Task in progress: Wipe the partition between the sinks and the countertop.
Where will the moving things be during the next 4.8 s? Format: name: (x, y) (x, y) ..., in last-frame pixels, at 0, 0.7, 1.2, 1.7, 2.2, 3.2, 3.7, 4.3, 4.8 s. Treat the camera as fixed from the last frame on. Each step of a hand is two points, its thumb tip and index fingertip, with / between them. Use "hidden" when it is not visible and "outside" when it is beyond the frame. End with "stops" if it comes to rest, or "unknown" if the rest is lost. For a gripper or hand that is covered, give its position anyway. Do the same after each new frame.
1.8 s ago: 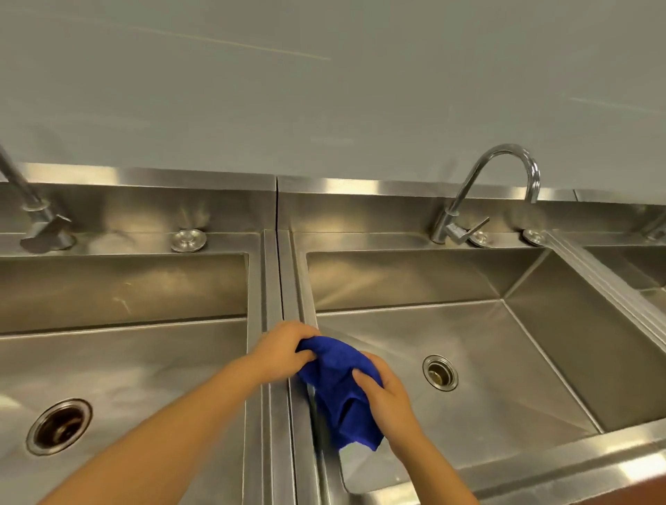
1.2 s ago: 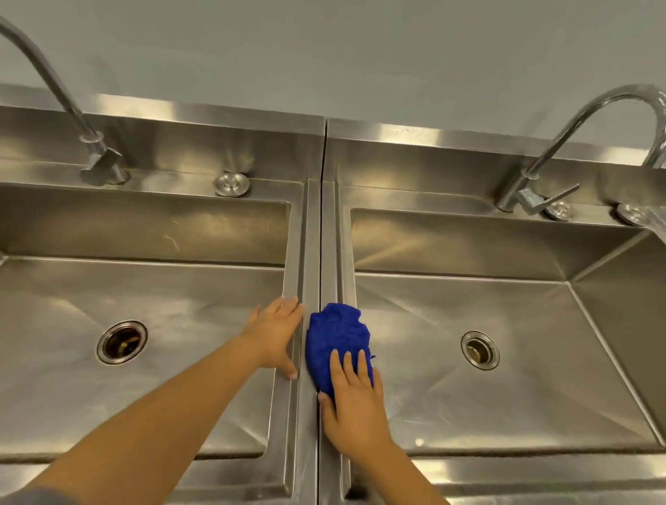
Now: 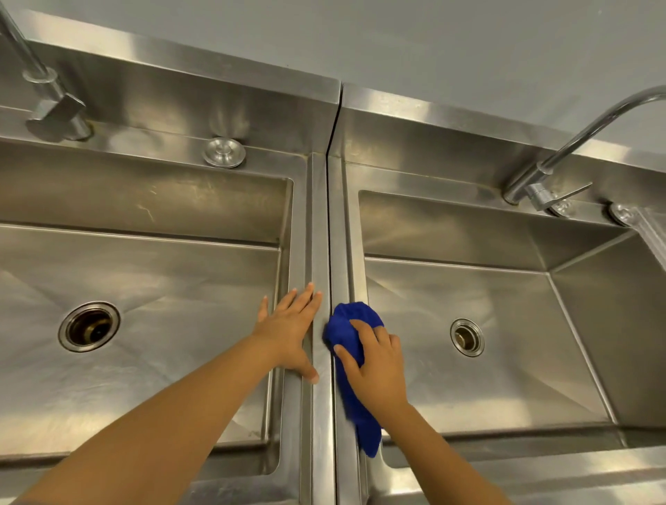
blue cleaning cloth: (354, 354) (351, 308) (351, 331) (352, 347) (350, 347) (350, 291) (347, 246) (345, 241) (344, 218)
left hand: (320, 373)/(320, 288) (319, 376)/(319, 287) (320, 377)/(320, 287) (319, 376)/(320, 287) (317, 375)/(320, 287) (319, 306)/(319, 230) (316, 307)/(318, 231) (314, 289)/(315, 217) (313, 269)/(305, 201)
right hand: (337, 343)/(350, 320) (330, 331)/(349, 290) (329, 345)/(344, 313) (342, 369)/(359, 332) (338, 379)/(354, 326) (346, 301)/(350, 266) (337, 250)/(344, 222) (337, 247)/(345, 218) (337, 222)/(342, 193)

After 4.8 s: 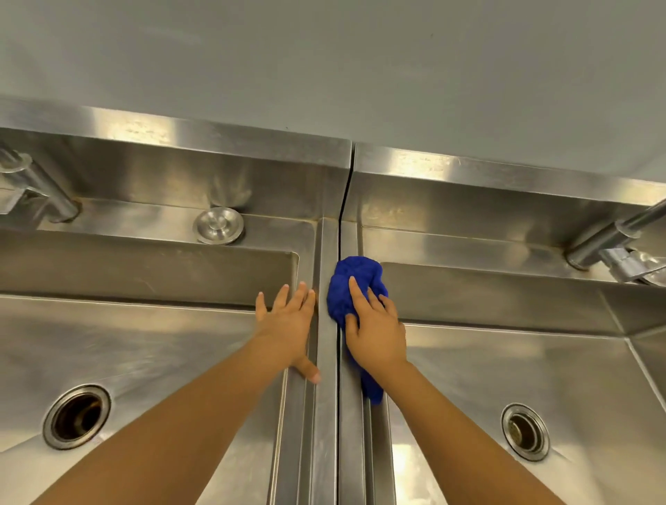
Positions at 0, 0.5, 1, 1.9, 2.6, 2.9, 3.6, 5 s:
blue cleaning cloth: (358, 306) (356, 278) (356, 271) (363, 258) (420, 262) (391, 258) (403, 256) (487, 263)
left hand: (318, 378)/(310, 284) (329, 357)/(319, 265) (329, 355)/(320, 264) (329, 355)/(320, 265) (376, 333)/(350, 256) (377, 331)/(350, 256) (394, 282)/(366, 241) (385, 278)/(361, 243)
right hand: (349, 311)/(356, 273) (350, 281)/(355, 248) (344, 274)/(352, 244) (343, 251)/(353, 224) (410, 257)/(412, 234) (386, 258)/(384, 233) (395, 256)/(391, 229) (471, 267)/(476, 242)

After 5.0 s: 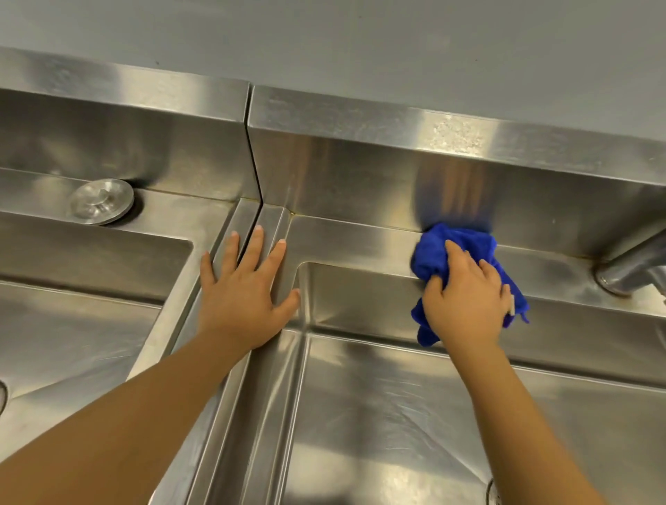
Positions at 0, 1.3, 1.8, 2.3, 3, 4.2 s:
blue cleaning cloth: (463, 275) (465, 278) (523, 285) (548, 294) (405, 139) (329, 141)
left hand: (298, 285)/(280, 235) (308, 293)/(298, 246) (307, 293)/(300, 243) (308, 293)/(299, 248) (302, 296)/(295, 256) (301, 296)/(296, 257)
right hand: (438, 278)/(451, 243) (452, 274)/(450, 244) (501, 273)/(509, 253) (553, 288)/(562, 261) (379, 148)/(393, 92) (316, 158)/(308, 100)

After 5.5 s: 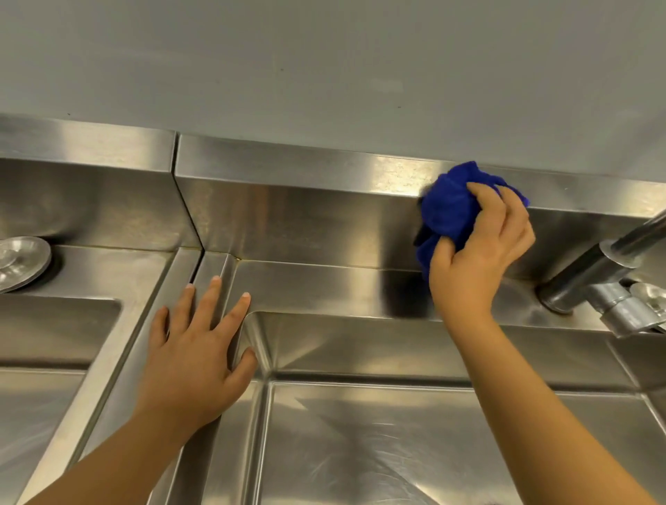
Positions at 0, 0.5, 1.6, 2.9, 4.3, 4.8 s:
blue cleaning cloth: (463, 217) (355, 221) (295, 255) (387, 264) (498, 272) (407, 347)
right hand: (453, 238)/(472, 185) (363, 238)/(344, 197) (290, 272)/(264, 245) (375, 284)/(350, 269) (510, 289)/(510, 249) (420, 358)/(407, 315)

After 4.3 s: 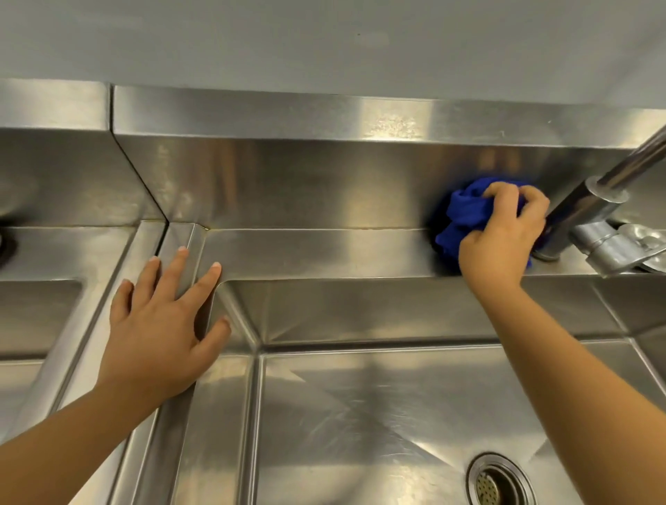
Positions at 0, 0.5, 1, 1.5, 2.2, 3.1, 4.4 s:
blue cleaning cloth: (481, 221) (388, 303) outside outside outside hidden hidden
left hand: (225, 315)/(216, 267) (226, 317)/(214, 261) outside/(89, 432) outside outside outside outside
right hand: (494, 237)/(493, 195) (401, 313)/(385, 271) outside outside outside unknown

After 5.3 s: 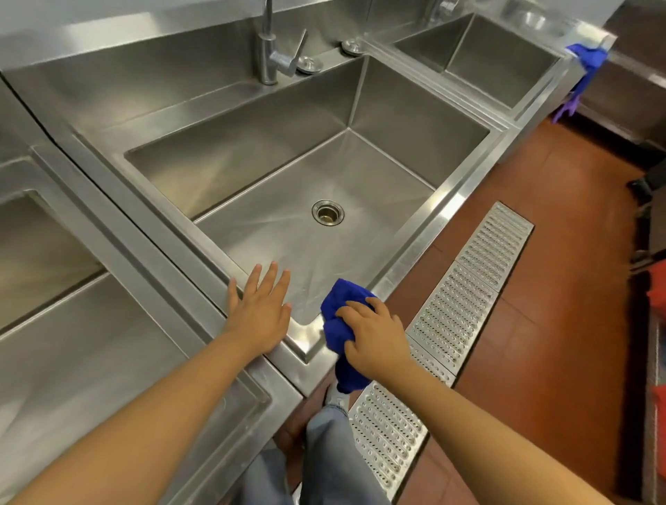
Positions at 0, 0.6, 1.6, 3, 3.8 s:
blue cleaning cloth: (353, 330) (377, 299) (403, 270) (436, 227) (420, 239)
left hand: (289, 297)/(286, 263) (316, 265)/(308, 236) (304, 278)/(298, 247) (364, 237)/(356, 213) (367, 229)/(365, 202)
right hand: (349, 334)/(338, 308) (373, 304)/(360, 285) (394, 284)/(389, 258) (420, 223)/(418, 213) (408, 240)/(408, 227)

